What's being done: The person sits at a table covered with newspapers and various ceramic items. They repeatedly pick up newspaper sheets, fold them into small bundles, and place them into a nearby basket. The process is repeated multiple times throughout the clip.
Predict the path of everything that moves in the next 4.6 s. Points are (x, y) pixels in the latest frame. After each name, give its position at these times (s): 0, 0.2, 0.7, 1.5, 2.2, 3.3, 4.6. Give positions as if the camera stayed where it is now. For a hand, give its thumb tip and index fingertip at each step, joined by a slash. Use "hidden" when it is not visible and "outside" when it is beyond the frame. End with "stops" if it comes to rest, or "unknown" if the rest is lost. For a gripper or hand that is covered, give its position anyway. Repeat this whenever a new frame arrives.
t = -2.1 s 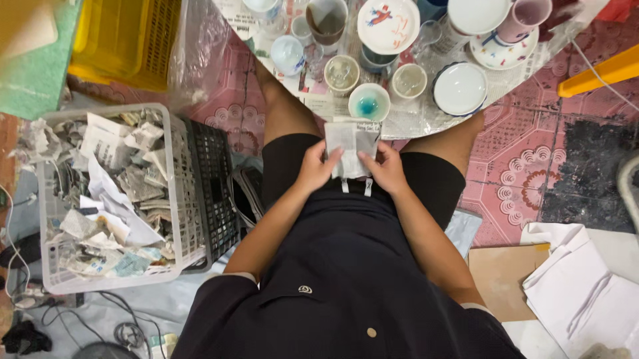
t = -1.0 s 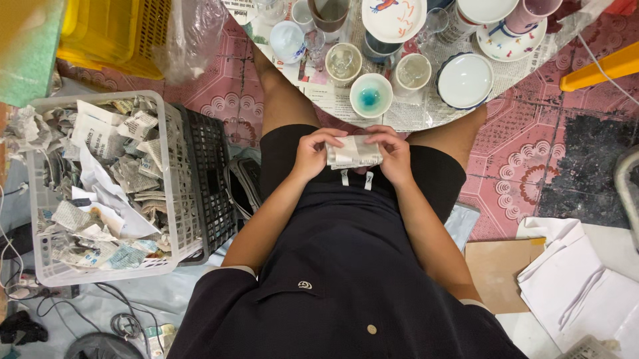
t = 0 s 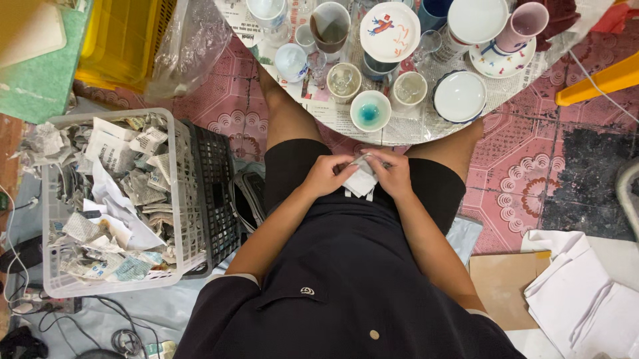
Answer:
small grey-white newspaper piece: (359, 177) (358, 161) (356, 162) (358, 158) (354, 169) (351, 157) hidden
left hand: (355, 169)/(356, 162) (348, 157)/(349, 153) (348, 160)/(349, 151) (350, 158)/(353, 154) (346, 158)/(346, 163) (348, 159)/(350, 150) (147, 161)/(149, 161)
right hand: (369, 157)/(366, 149) (365, 161)/(367, 148) (362, 160)/(361, 153) (379, 162)/(364, 162) (358, 167)/(361, 164) (359, 163)/(367, 166) (274, 203)/(266, 197)

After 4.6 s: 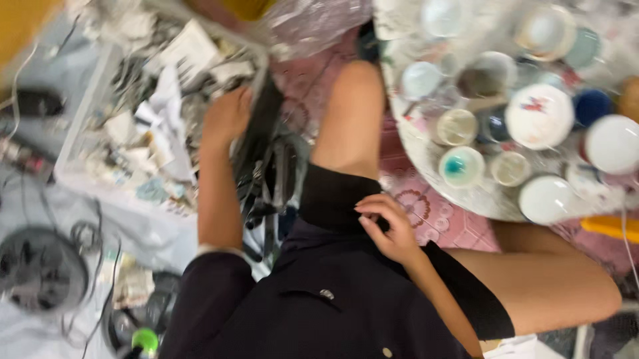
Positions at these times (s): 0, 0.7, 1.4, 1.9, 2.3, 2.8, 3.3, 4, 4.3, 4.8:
colour-printed newspaper sheet: hidden outside outside outside outside outside outside outside (601, 108) (591, 178)
orange-patterned cup with white interior: hidden hidden hidden hidden hidden hidden hidden (618, 184) outside outside
left hand: (248, 96)/(248, 95) outside outside outside outside (604, 111)/(635, 78) (594, 125)/(603, 130) (602, 134)/(573, 137) (561, 82)/(552, 88) (552, 131)/(550, 140)
right hand: (362, 220)/(359, 211) (528, 219)/(527, 208) (629, 2)/outside (554, 9)/(547, 4) outside outside outside outside/(634, 176) outside outside

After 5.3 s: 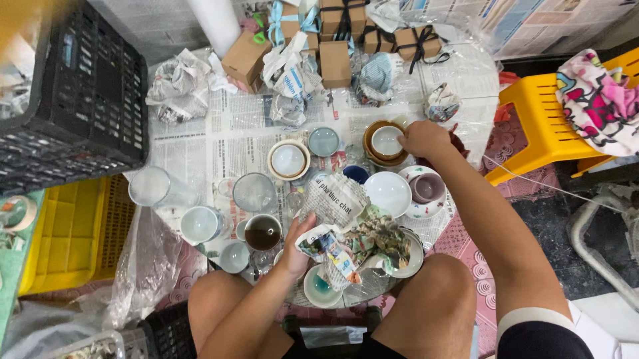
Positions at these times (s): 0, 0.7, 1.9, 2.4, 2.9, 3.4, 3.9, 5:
colour-printed newspaper sheet: (351, 227) (308, 224) (312, 227) (321, 200) (333, 205) (328, 277) (330, 260) (332, 250)
orange-patterned cup with white interior: (387, 141) (369, 165) stops
left hand: (310, 216)/(326, 217) (241, 200)/(295, 185) (256, 201)/(258, 191) (279, 220)/(281, 212) (274, 232)/(267, 200) (324, 269)/(320, 255) (306, 258)/(307, 242) (289, 234)/(290, 229)
right hand: (400, 140)/(411, 143) (333, 222)/(339, 181) (366, 221)/(367, 221) (387, 203)/(388, 206) (380, 212)/(383, 212) (357, 256)/(356, 242) (363, 236)/(358, 222) (375, 211)/(374, 205)

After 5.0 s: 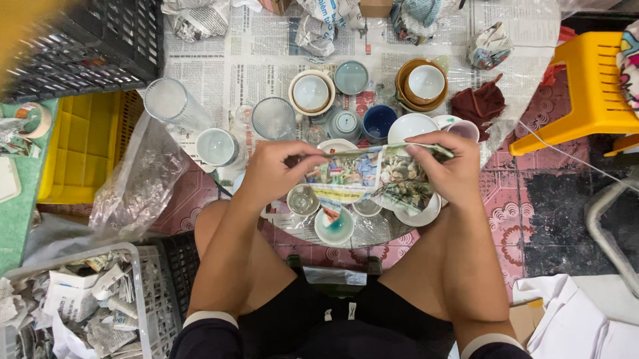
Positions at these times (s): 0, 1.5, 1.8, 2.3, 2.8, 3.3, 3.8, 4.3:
colour-printed newspaper sheet: (367, 177) (345, 141) (346, 139) (353, 184) (353, 183) (357, 177) (370, 200) (363, 169)
left hand: (320, 161)/(322, 156) (325, 157)/(322, 132) (333, 162)/(334, 147) (336, 189)/(340, 168) (332, 183)/(335, 174) (356, 181)/(350, 148) (368, 192)/(357, 184) (347, 165)/(346, 161)
right hand: (411, 149)/(411, 143) (374, 161)/(373, 146) (373, 162)/(371, 145) (376, 170)/(373, 161) (374, 174)/(369, 138) (376, 167)/(375, 155) (390, 161)/(390, 158) (368, 186)/(398, 125)

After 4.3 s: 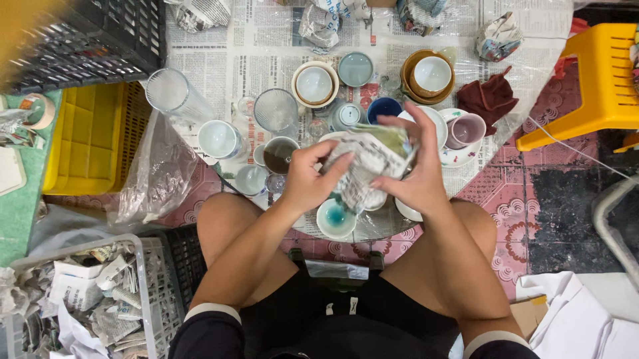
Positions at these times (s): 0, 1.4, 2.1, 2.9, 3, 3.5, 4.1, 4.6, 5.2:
colour-printed newspaper sheet: (367, 163) (363, 178) (343, 158) (358, 158) (360, 157) (360, 171) (355, 166) (353, 157) (361, 141)
left hand: (351, 158)/(350, 154) (326, 161)/(339, 165) (325, 142)/(324, 130) (349, 162)/(352, 145) (351, 167)/(354, 147) (334, 170)/(352, 169) (331, 168)/(352, 166) (346, 156)/(348, 132) (344, 159)/(325, 122)
right hand: (373, 180)/(404, 118) (396, 178)/(380, 171) (388, 185)/(368, 171) (371, 161)/(374, 155) (372, 161)/(376, 154) (381, 167)/(371, 166) (373, 164)/(368, 156) (369, 165)/(372, 144) (372, 156)/(374, 147)

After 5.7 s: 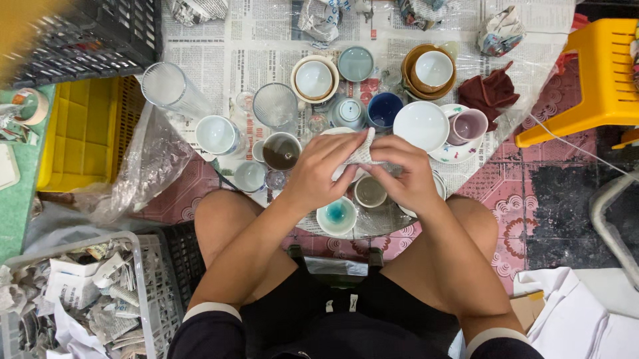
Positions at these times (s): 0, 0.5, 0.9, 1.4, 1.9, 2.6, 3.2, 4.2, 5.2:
colour-printed newspaper sheet: (357, 155) (359, 161) (353, 162) (352, 169) (232, 266) (110, 288) hidden hidden hidden
left hand: (356, 165)/(363, 130) (351, 164)/(358, 147) (358, 169)/(358, 156) (358, 173)/(355, 156) (226, 271)/(223, 256) (126, 288)/(122, 285) (141, 270)/(132, 275) (335, 291)/(343, 276) (348, 178)/(355, 157)
right hand: (365, 165)/(366, 154) (376, 161)/(372, 146) (369, 163)/(370, 149) (369, 152)/(366, 145) (282, 253)/(254, 236) outside/(190, 358) (218, 339)/(205, 336) outside (299, 208)/(270, 193)

